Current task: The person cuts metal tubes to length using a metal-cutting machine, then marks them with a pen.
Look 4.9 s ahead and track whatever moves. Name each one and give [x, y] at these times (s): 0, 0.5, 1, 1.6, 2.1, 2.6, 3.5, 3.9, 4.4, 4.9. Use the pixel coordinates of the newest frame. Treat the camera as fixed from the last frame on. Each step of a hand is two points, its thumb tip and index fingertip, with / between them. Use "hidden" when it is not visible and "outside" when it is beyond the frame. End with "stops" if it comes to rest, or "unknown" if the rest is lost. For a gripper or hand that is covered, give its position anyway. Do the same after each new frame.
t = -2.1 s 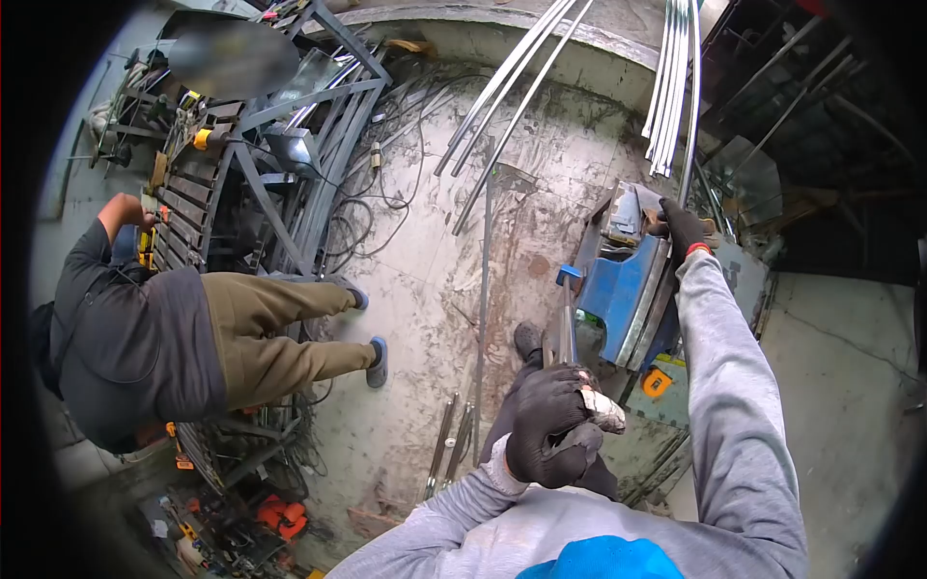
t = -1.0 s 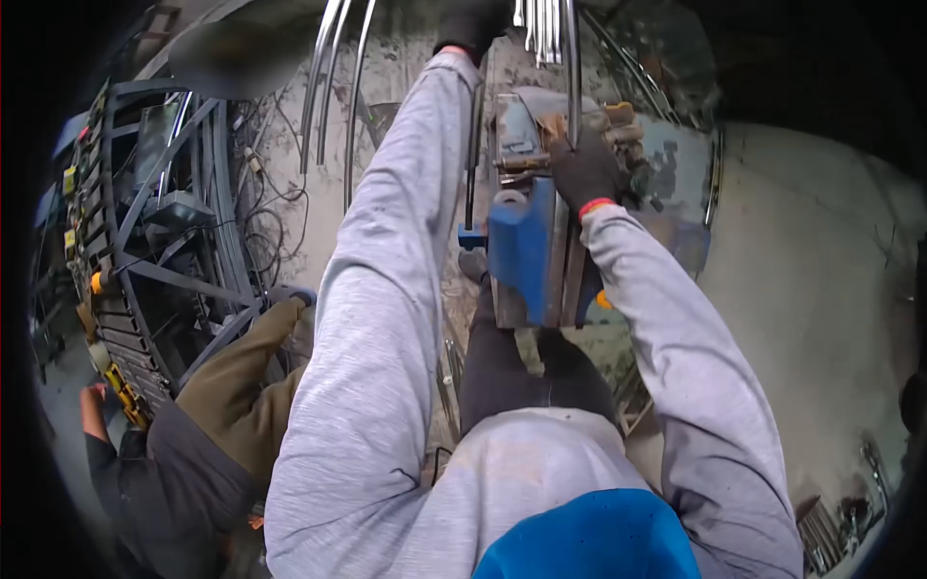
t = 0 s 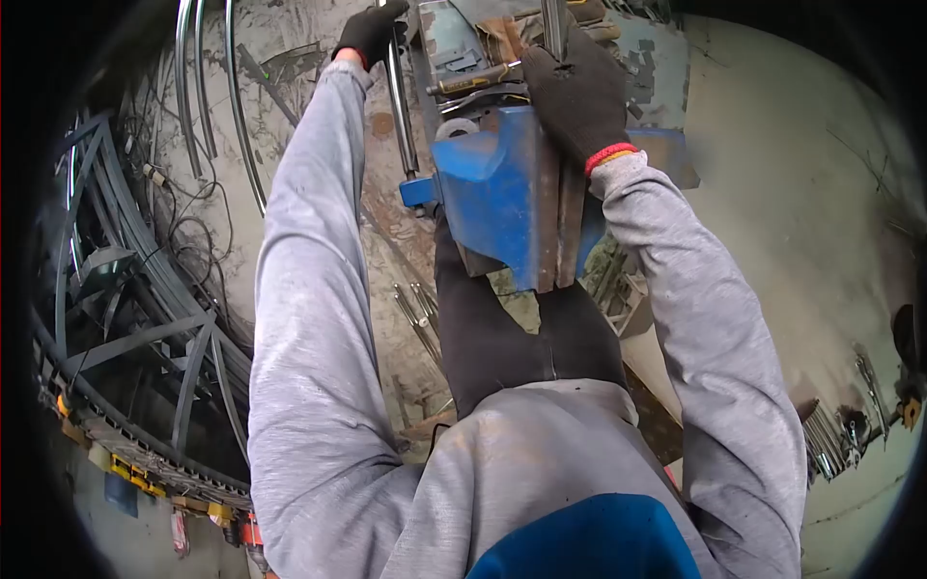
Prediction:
long steel tube: [553, 26] [558, 18] [553, 11] hidden hidden [552, 2] hidden hidden [811, 70] [729, 339]
short steel pipe: [397, 94] [411, 105] [426, 195] [443, 275] [501, 261] [494, 224] hidden hidden hidden hidden
vise handle rod: [411, 171] [423, 178] [452, 198] [442, 192] [419, 214] stops
left hand: [401, 5]/[401, 14] [413, 27]/[410, 38] [452, 228]/[455, 219] [449, 291]/[440, 298] [456, 285]/[451, 280] [481, 230]/[469, 223] [392, 549]/[402, 538] [410, 393]/[422, 388] [460, 434]/[469, 410] [598, 446]/[607, 419]
right hand: [531, 47]/[548, 41] [530, 58]/[539, 62] [541, 65]/[532, 48] [532, 52]/[538, 63] [535, 35]/[539, 30] [531, 30]/[547, 28] [527, 47]/[545, 43] [532, 44]/[529, 44] [646, 273]/[602, 290] [637, 385]/[619, 378]

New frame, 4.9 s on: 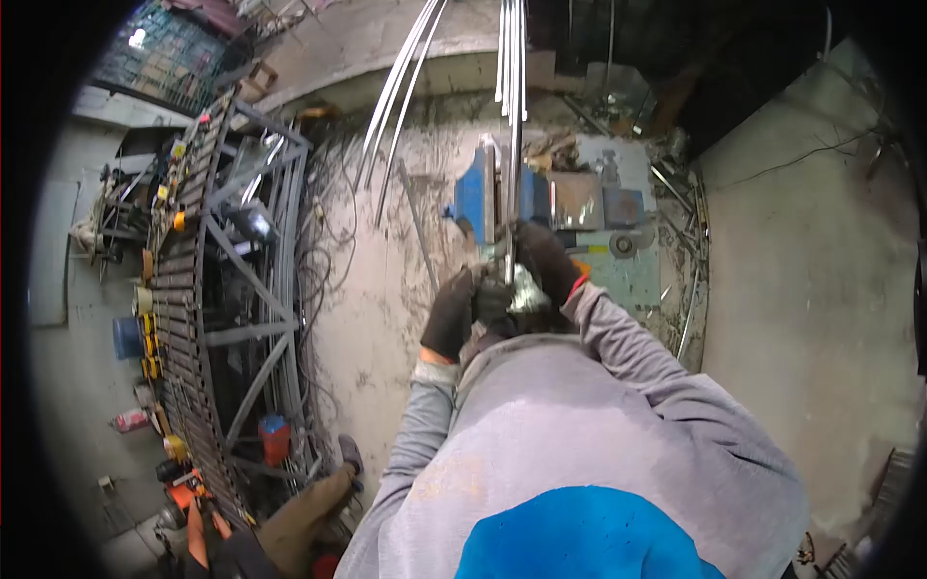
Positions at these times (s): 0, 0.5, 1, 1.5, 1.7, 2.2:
long steel tube: [516, 138] [505, 167] [352, 105] [252, 115] [266, 123] [328, 132]
left hand: [477, 270]/[498, 275] [478, 293]/[499, 287] [381, 233]/[403, 245] [278, 170]/[292, 168] [293, 180]/[304, 195] [345, 247]/[373, 265]
right hand: [514, 232]/[504, 232] [516, 222]/[499, 233] [388, 178]/[366, 183] [321, 228]/[299, 153] [312, 217]/[312, 151] [379, 191]/[342, 188]

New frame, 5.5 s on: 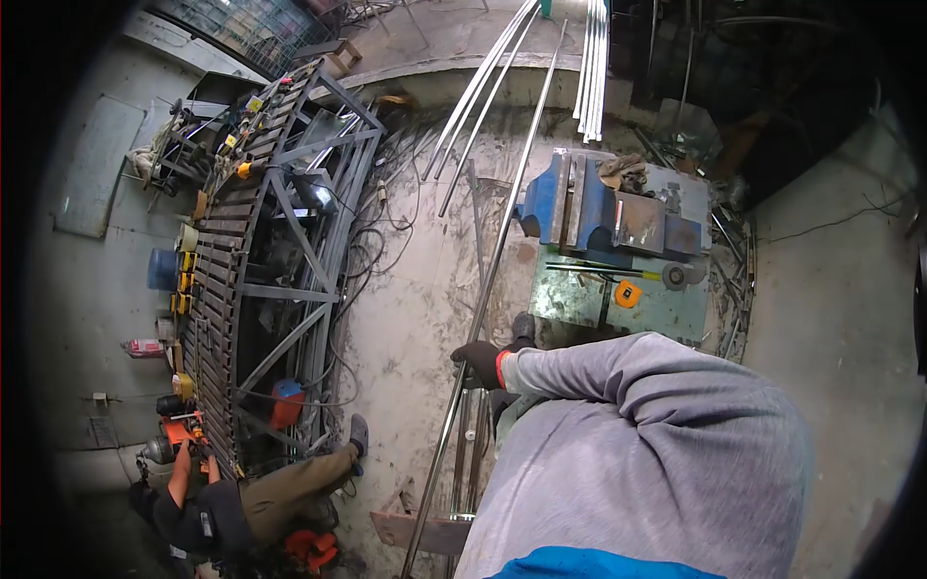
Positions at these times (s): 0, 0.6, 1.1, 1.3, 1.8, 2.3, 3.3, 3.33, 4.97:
long steel tube: [498, 249] [501, 141] [507, 134] [531, 107] [595, 114] hidden hidden hidden hidden
long steel tube: [478, 123] [478, 123] [478, 123] [478, 123] [478, 123] [478, 123] [428, 125] [437, 133] [538, 128]
left hand: [409, 577]/outside [416, 403]/[412, 413] [479, 217]/[482, 214] [516, 142]/[522, 154] [543, 146]/[545, 153] [437, 223]/[419, 222] [386, 360]/[380, 377] [390, 382]/[383, 397] [497, 278]/[487, 280]
right hand: [460, 384]/[453, 367] [463, 199]/[465, 185] [563, 151]/[574, 145] [562, 150]/[575, 142] [563, 155]/[579, 145] [563, 153]/[578, 145] [464, 152]/[461, 167] [458, 163]/[453, 176] [510, 189]/[514, 184]

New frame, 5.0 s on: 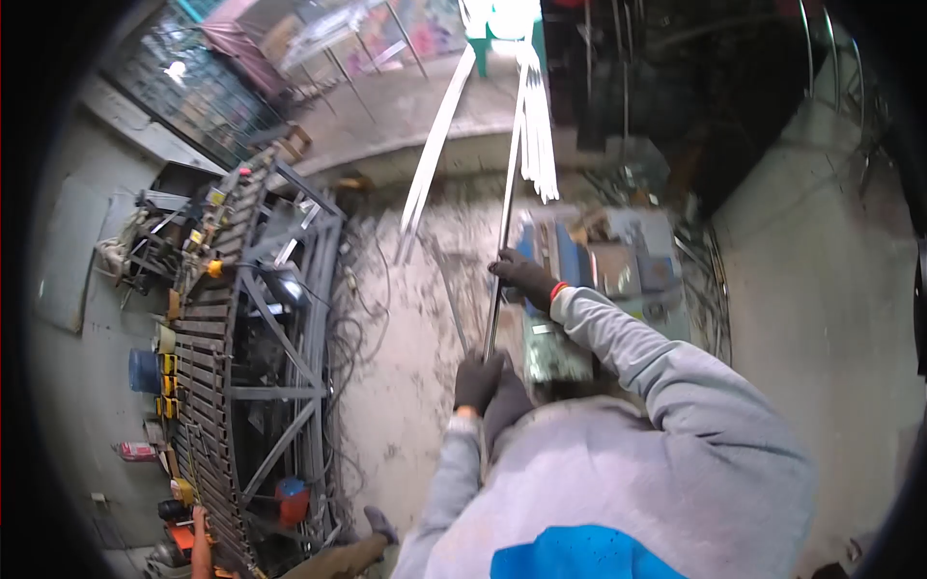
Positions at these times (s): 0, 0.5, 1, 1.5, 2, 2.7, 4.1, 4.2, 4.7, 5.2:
long steel tube: [508, 203] [550, 213] [543, 247] [543, 247] [543, 247] [543, 247] [543, 247] [543, 247] [543, 247] [533, 180]
white marker pen: [594, 268] [594, 268] [594, 268] [594, 268] [585, 297] [570, 343] [443, 417] [452, 408] [465, 374] [463, 338]
left hand: [497, 356]/[486, 359] [554, 309]/[535, 288] [515, 344]/[509, 335] [477, 384]/[476, 375] [569, 364]/[568, 341] [570, 355]/[565, 355] [452, 415]/[459, 414] [457, 407]/[463, 405] [473, 376]/[477, 370] [458, 341]/[467, 335]
right hand: [494, 270]/[495, 263] [672, 429]/[669, 431] [629, 350]/[629, 355] [590, 285]/[598, 278] [574, 355]/[566, 352] [575, 347]/[569, 347] [610, 283]/[609, 273] [610, 282]/[611, 267] [565, 332]/[553, 337] [549, 315]/[540, 312]

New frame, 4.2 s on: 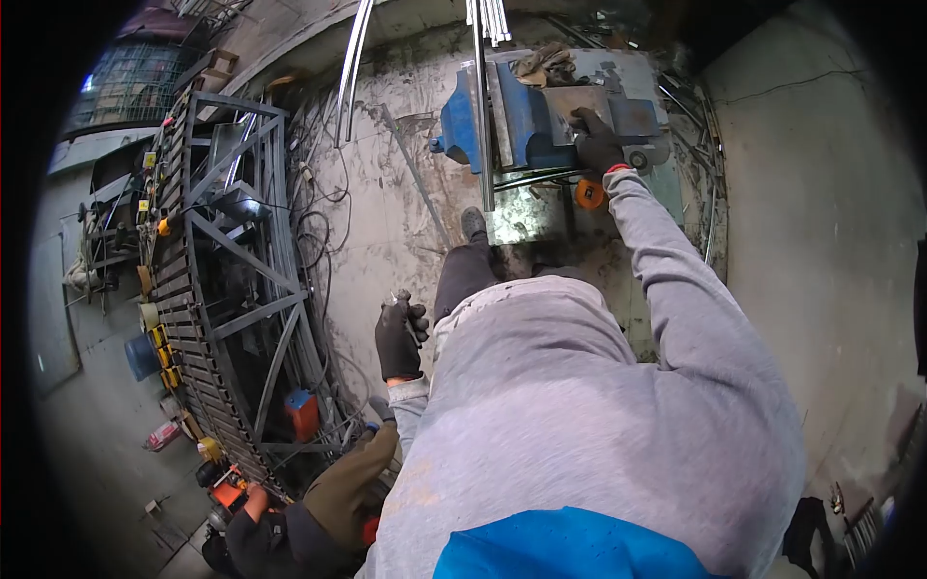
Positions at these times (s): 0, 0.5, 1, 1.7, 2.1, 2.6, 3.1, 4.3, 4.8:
long steel tube: [481, 101] [481, 101] [452, 20] hidden hidden hidden hidden hidden outside
white marker pen: [397, 301] [402, 261] [403, 216] [400, 183] [387, 183] [400, 175] [393, 176] [378, 167] [307, 153]
left hand: [399, 300]/[409, 294] [405, 265]/[413, 255] [384, 225]/[397, 214] [373, 199]/[390, 186] [369, 197]/[383, 186] [380, 184]/[401, 178] [377, 188]/[381, 167] [354, 171]/[370, 160] [177, 200]/[201, 139]
right hand: [576, 129]/[576, 112] [520, 193]/[508, 199] [496, 175]/[485, 172] unknown

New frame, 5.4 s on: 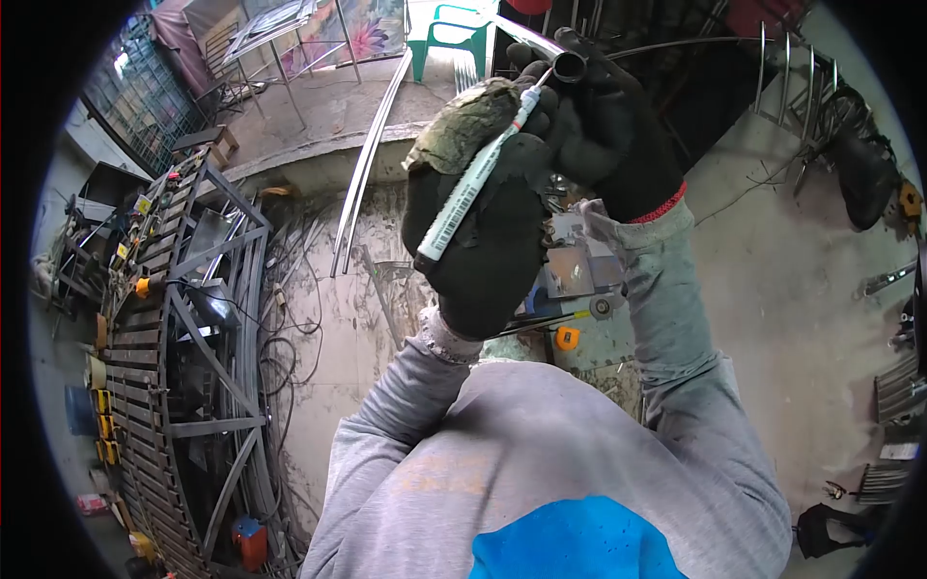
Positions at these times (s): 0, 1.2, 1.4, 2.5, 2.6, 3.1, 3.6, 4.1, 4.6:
long steel tube: [536, 42] [550, 41] [546, 40] [542, 45] [541, 46] [538, 48] [533, 82] [527, 185] [522, 216]
white marker pen: [472, 181] [500, 175] [496, 177] [497, 186] [494, 187] [486, 189] [438, 184] [456, 248] [473, 268]
left hand: [498, 198]/[498, 163] [537, 171]/[496, 117] [525, 173]/[500, 124] [544, 173]/[511, 118] [538, 174]/[503, 122] [531, 174]/[492, 131] [474, 181]/[461, 149] [486, 270]/[495, 235] [508, 263]/[505, 260]
right hand: [581, 44]/[521, 55] [592, 49]/[545, 52] [588, 51]/[546, 55] [604, 76]/[550, 44] [604, 75]/[553, 46] [598, 66]/[541, 62] [580, 102]/[525, 103] [549, 212]/[514, 201] [541, 246]/[508, 232]

